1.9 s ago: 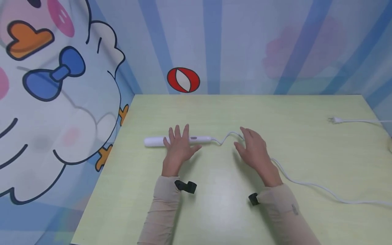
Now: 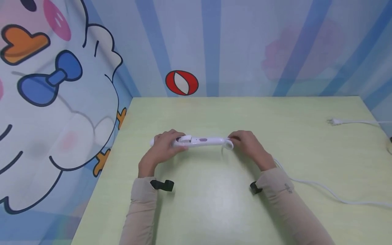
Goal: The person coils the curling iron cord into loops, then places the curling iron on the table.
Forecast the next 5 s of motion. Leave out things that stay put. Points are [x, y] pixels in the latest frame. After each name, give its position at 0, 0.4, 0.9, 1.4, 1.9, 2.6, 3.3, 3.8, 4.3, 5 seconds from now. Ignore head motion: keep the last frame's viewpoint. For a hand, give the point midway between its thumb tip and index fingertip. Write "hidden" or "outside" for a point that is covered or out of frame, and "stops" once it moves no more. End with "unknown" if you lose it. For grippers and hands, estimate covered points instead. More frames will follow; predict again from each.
white curling iron with cord: [187, 142] [191, 148] [191, 146] [192, 138] [189, 138] [200, 141] [202, 145] [205, 150] [204, 141] [195, 126]
left hand: [187, 141] [192, 147] [191, 148] [191, 140] [191, 136] [202, 139] [205, 141] [207, 146] [205, 138] [197, 124]
right hand: [226, 138] [224, 137] [220, 135] [223, 135] [225, 140] [229, 141] [233, 140] [232, 136] [232, 128] [225, 130]

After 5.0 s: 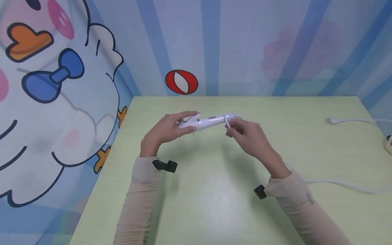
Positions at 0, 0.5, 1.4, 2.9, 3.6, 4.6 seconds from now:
white curling iron with cord: [195, 124] [196, 122] [200, 133] [198, 120] [205, 128] [203, 126]
left hand: [197, 122] [198, 119] [204, 129] [201, 117] [207, 124] [205, 124]
right hand: [223, 128] [221, 131] [229, 122] [223, 128] [230, 122] [226, 123]

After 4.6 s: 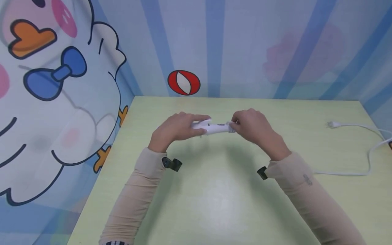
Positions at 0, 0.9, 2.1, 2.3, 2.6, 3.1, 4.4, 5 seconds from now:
white curling iron with cord: [204, 128] [205, 120] [210, 133] [209, 132] [207, 126] [205, 117] [211, 132] [215, 139]
left hand: [206, 126] [207, 118] [212, 130] [212, 129] [210, 124] [208, 114] [213, 129] [215, 135]
right hand: [228, 125] [225, 128] [230, 124] [230, 125] [228, 123] [229, 124] [236, 126] [232, 124]

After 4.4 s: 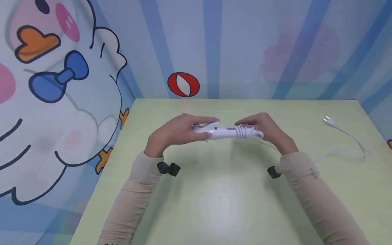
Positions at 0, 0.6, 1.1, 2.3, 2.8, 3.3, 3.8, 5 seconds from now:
white curling iron with cord: [211, 132] [214, 139] [210, 132] [210, 124] [212, 130] [215, 141] [215, 143] [208, 121]
left hand: [212, 128] [214, 135] [212, 129] [212, 121] [214, 126] [216, 136] [217, 139] [209, 118]
right hand: [235, 126] [231, 124] [231, 122] [228, 130] [234, 131] [233, 128] [232, 128] [228, 124]

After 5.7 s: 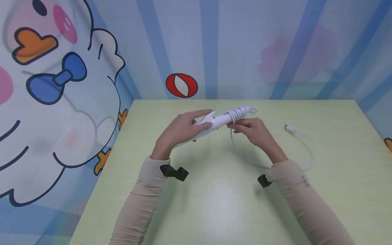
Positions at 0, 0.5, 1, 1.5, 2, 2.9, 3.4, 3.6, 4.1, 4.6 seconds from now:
white curling iron with cord: [208, 123] [211, 130] [211, 140] [211, 144] [212, 143] [207, 123] [209, 123] [210, 123] [213, 128] [214, 140]
left hand: [210, 118] [213, 124] [212, 133] [212, 137] [213, 139] [207, 119] [210, 118] [211, 118] [215, 122] [214, 133]

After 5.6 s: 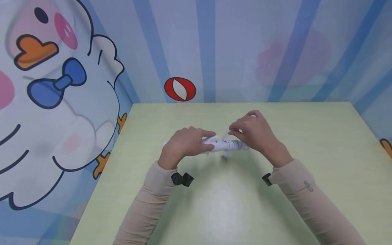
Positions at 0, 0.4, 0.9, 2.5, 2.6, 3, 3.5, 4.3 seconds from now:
white curling iron with cord: [211, 146] [208, 135] [206, 128] [213, 139] [214, 142] [216, 149] [215, 150] [212, 134]
left hand: [212, 141] [209, 132] [204, 128] [210, 138] [211, 140] [212, 148] [212, 150] [210, 134]

